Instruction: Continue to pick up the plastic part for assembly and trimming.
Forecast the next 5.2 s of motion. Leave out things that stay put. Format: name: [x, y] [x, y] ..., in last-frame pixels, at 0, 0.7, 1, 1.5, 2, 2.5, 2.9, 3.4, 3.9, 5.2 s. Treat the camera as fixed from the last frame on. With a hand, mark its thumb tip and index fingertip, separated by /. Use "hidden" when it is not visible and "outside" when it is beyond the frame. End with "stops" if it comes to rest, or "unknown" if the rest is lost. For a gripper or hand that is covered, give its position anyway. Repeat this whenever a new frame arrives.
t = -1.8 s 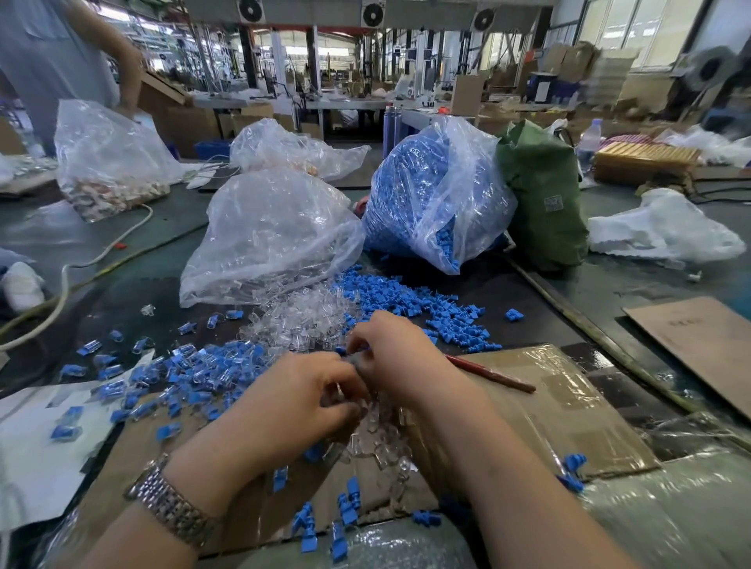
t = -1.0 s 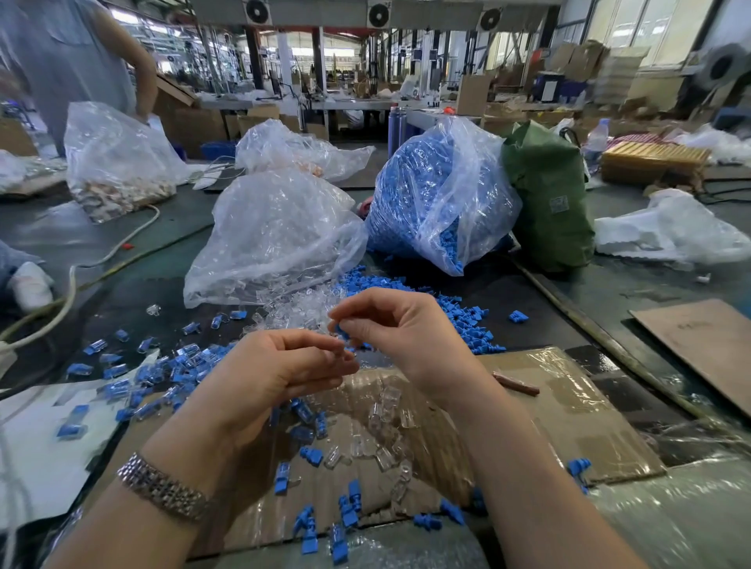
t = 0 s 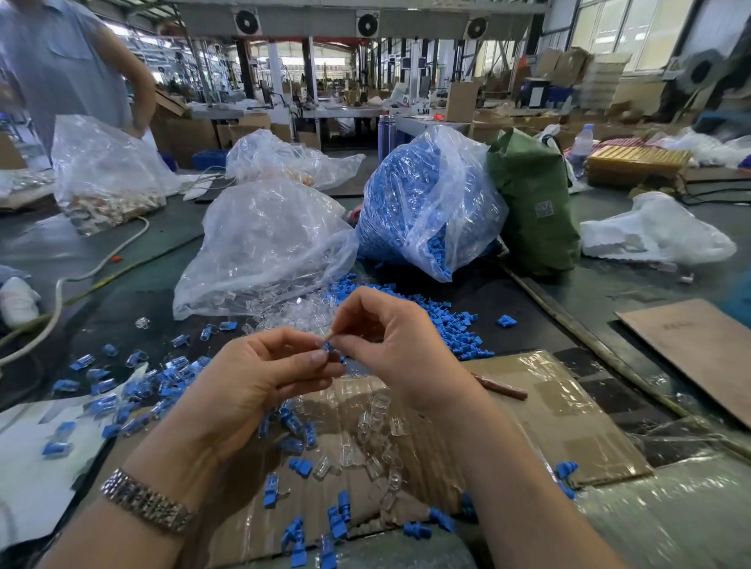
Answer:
red-handled cutting pliers: [487, 384] [430, 371] [406, 365] [369, 355] [356, 363] [364, 342] [394, 368] [470, 380] stops
small blue plastic part: [329, 346] [328, 337] [332, 336] [320, 319] [326, 327] [287, 318] hidden hidden hidden hidden
small clear plastic part: [332, 354] [336, 332] [338, 339] [319, 330] hidden hidden hidden hidden hidden hidden
left hand: [320, 364]/[329, 353] [319, 354]/[331, 339] [321, 353]/[330, 335] [313, 337]/[319, 317] [321, 342]/[330, 325] [290, 331]/[290, 317] [321, 380]/[338, 381] [369, 427]/[382, 417] [347, 392]/[347, 393] [328, 366]/[335, 347]
right hand: [333, 342]/[336, 334] [360, 331]/[374, 315] [409, 382]/[435, 378] [375, 372]/[390, 382] [336, 361]/[359, 382] [358, 346]/[369, 347] [384, 381]/[405, 352] [358, 346]/[366, 326] [343, 325]/[357, 329] [345, 345]/[336, 333]

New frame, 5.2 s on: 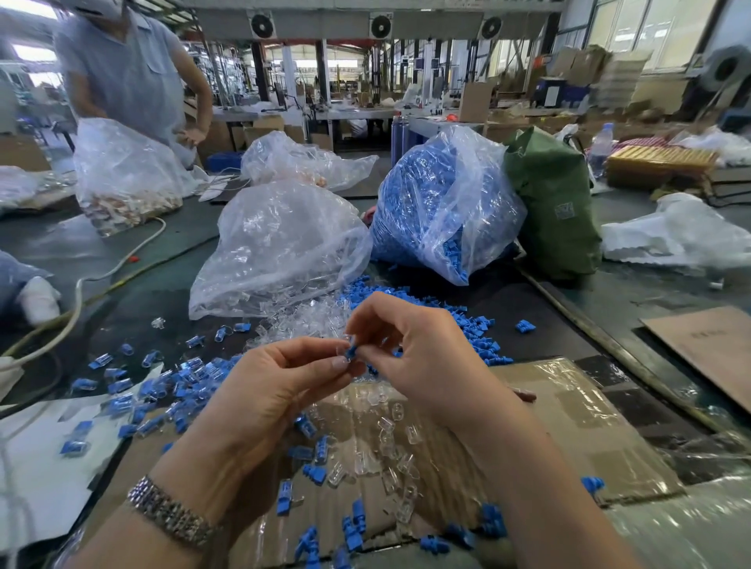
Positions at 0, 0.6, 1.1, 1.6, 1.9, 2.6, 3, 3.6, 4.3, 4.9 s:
red-handled cutting pliers: [524, 397] [421, 378] [410, 352] [381, 366] [378, 361] [422, 364] [418, 364] [478, 386] stops
small blue plastic part: [351, 350] [346, 340] [323, 319] [336, 330] [334, 327] hidden hidden hidden hidden hidden
small clear plastic part: [344, 351] [335, 341] [313, 325] hidden hidden hidden hidden hidden hidden hidden
small blue plastic part: hidden hidden hidden hidden hidden hidden hidden [368, 369] [350, 343] [348, 345]
small clear plastic part: hidden hidden hidden hidden hidden hidden hidden [337, 357] [339, 348] [339, 343]
left hand: [341, 371]/[349, 351] [331, 360]/[340, 343] [315, 339]/[324, 320] [330, 343]/[337, 325] [329, 341]/[336, 322] [322, 370]/[348, 355] [387, 397]/[402, 390] [328, 373]/[339, 353] [332, 361]/[346, 353] [336, 361]/[347, 347]
right hand: [359, 349]/[350, 337] [412, 398]/[444, 377] [405, 375]/[417, 391] [365, 381]/[374, 413] [346, 367]/[377, 391] [408, 373]/[438, 370] [407, 379]/[437, 372] [382, 365]/[360, 360] [362, 343]/[355, 336] [405, 352]/[429, 335]

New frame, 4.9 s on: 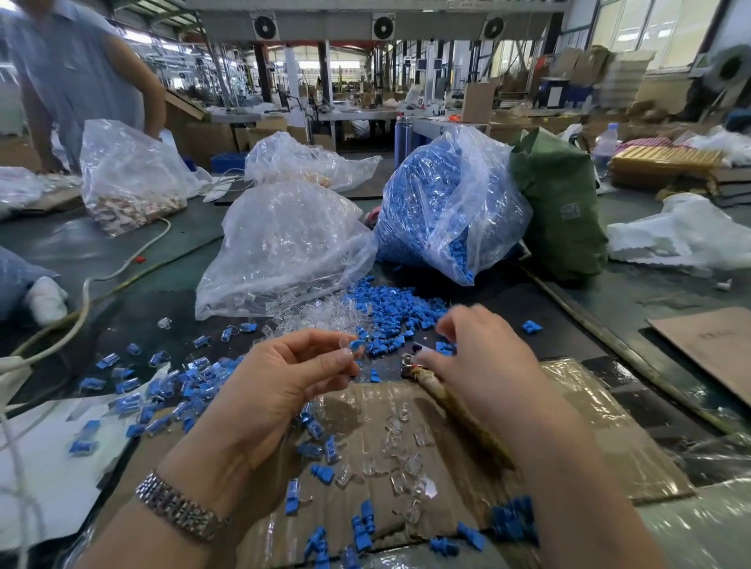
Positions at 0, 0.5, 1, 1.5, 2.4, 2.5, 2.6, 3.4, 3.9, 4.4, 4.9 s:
red-handled cutting pliers: [452, 401] [427, 358] [396, 367] [391, 369] [428, 369] [426, 361] [421, 358] [505, 389] [505, 389] [505, 389] [428, 375]
small blue plastic part: [356, 345] [340, 329] [349, 331] [346, 338] hidden hidden hidden hidden hidden hidden hidden
small clear plastic part: [346, 343] [331, 332] [341, 332] hidden hidden hidden hidden hidden hidden hidden hidden
small blue plastic part: hidden hidden hidden hidden hidden hidden hidden [358, 357] [353, 351] [354, 350] [347, 337]
small clear plastic part: hidden hidden hidden hidden hidden hidden hidden [347, 351] [347, 353] [342, 346] [338, 338]
left hand: [343, 361]/[354, 347] [330, 348]/[342, 333] [345, 344]/[353, 327] [342, 348]/[350, 330] [398, 399]/[437, 393] [389, 401]/[433, 398] [389, 408]/[428, 401] [337, 368]/[350, 353] [346, 368]/[354, 354] [353, 367]/[357, 352] [337, 357]/[347, 340]
right hand: [411, 352]/[435, 336] [422, 380]/[443, 391] [378, 382]/[396, 408] [358, 375]/[386, 404] [416, 380]/[445, 367] [416, 375]/[444, 361] [404, 361]/[427, 338] [367, 351]/[359, 348] [363, 350]/[353, 346] [360, 352]/[351, 339] [428, 387]/[452, 388]

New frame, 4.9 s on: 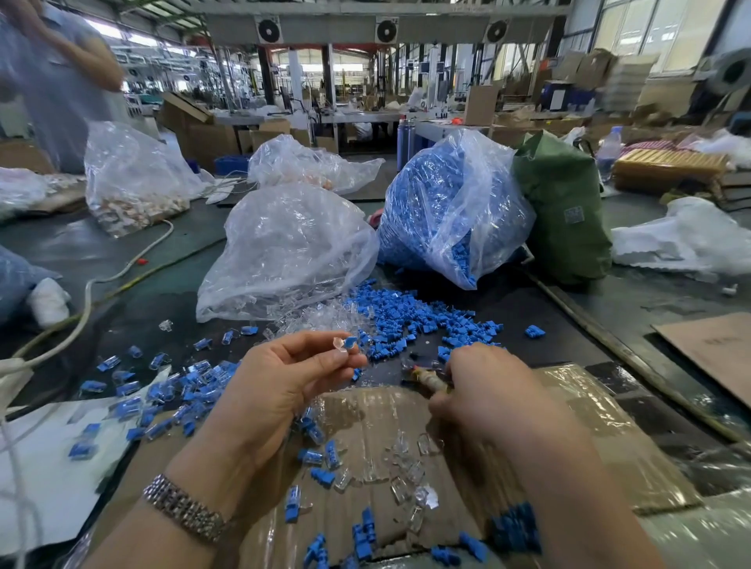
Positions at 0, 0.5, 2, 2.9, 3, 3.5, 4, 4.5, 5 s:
red-handled cutting pliers: [432, 381] [395, 364] [438, 369] [499, 396] [499, 396] [499, 396] [499, 396] [499, 396] [431, 378]
small blue plastic part: [350, 343] [341, 327] hidden hidden hidden hidden hidden hidden hidden
left hand: [340, 363]/[350, 345] [336, 347]/[342, 326] [285, 361]/[307, 347] [379, 415]/[384, 409] [371, 406]/[378, 399] [344, 374]/[348, 358] [341, 365]/[350, 352] [346, 366]/[356, 355] [340, 361]/[353, 346]
right hand: [431, 393]/[456, 395] [382, 384]/[402, 410] [418, 378]/[454, 374] [398, 349]/[388, 341] [402, 354]/[389, 352] [376, 369]/[367, 368] [368, 343]/[356, 339] [360, 354]/[352, 350] [418, 401]/[458, 386]

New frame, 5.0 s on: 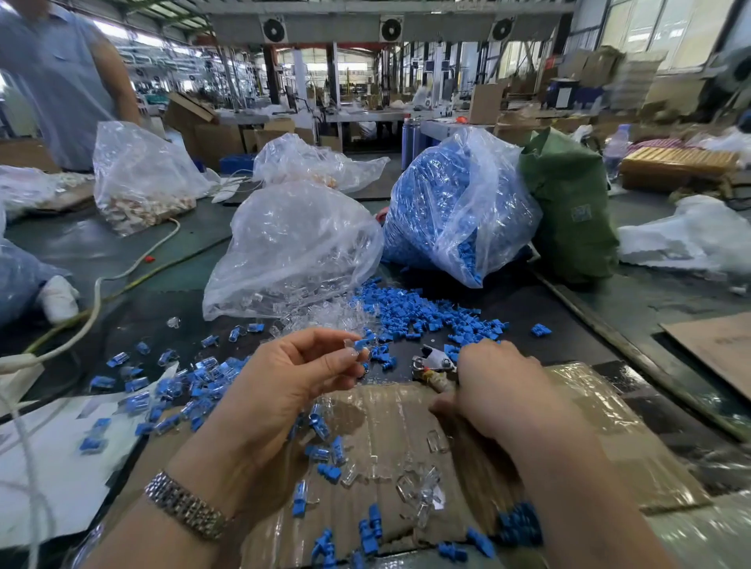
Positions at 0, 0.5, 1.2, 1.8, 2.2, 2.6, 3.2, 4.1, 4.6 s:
red-handled cutting pliers: [439, 375] [413, 355] [397, 357] [420, 340] [440, 374] [539, 404] stops
small blue plastic part: [360, 344] [341, 320] [354, 327] hidden hidden hidden hidden hidden hidden
small clear plastic part: [351, 344] [332, 325] hidden hidden hidden hidden hidden hidden hidden
left hand: [348, 358]/[360, 343] [337, 339]/[345, 321] [351, 344]/[359, 322] [308, 330]/[312, 315] [334, 354]/[361, 329] [362, 374]/[381, 362] [367, 366]/[380, 357] [348, 351]/[366, 343] [353, 361]/[363, 343]
right hand: [425, 398]/[465, 384] [395, 370]/[422, 392] [370, 358]/[396, 397] [390, 342]/[430, 371] [429, 385]/[460, 382] [407, 360]/[405, 340] [389, 343]/[385, 348] [370, 343]/[371, 343] [370, 350]/[368, 350]

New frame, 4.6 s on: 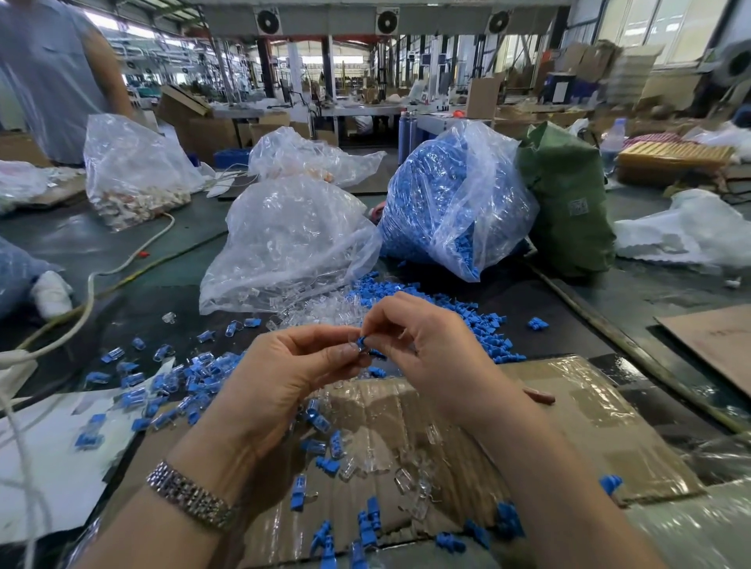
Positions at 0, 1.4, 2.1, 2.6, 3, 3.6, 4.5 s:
red-handled cutting pliers: [534, 395] [407, 359] [423, 334] [424, 372] [507, 394] stops
small blue plastic part: [360, 343] [361, 327] hidden hidden hidden hidden hidden
left hand: [350, 355]/[361, 337] [355, 341]/[363, 323] [297, 330]/[305, 322] [365, 370]/[345, 356] [349, 354]/[351, 345] [337, 348]/[347, 336] [348, 349]/[358, 330]
right hand: [367, 343]/[366, 343] [384, 371]/[402, 397] [399, 340]/[432, 367] [409, 386]/[448, 377] [390, 353]/[388, 339] [383, 364]/[377, 369] [368, 334]/[364, 334]

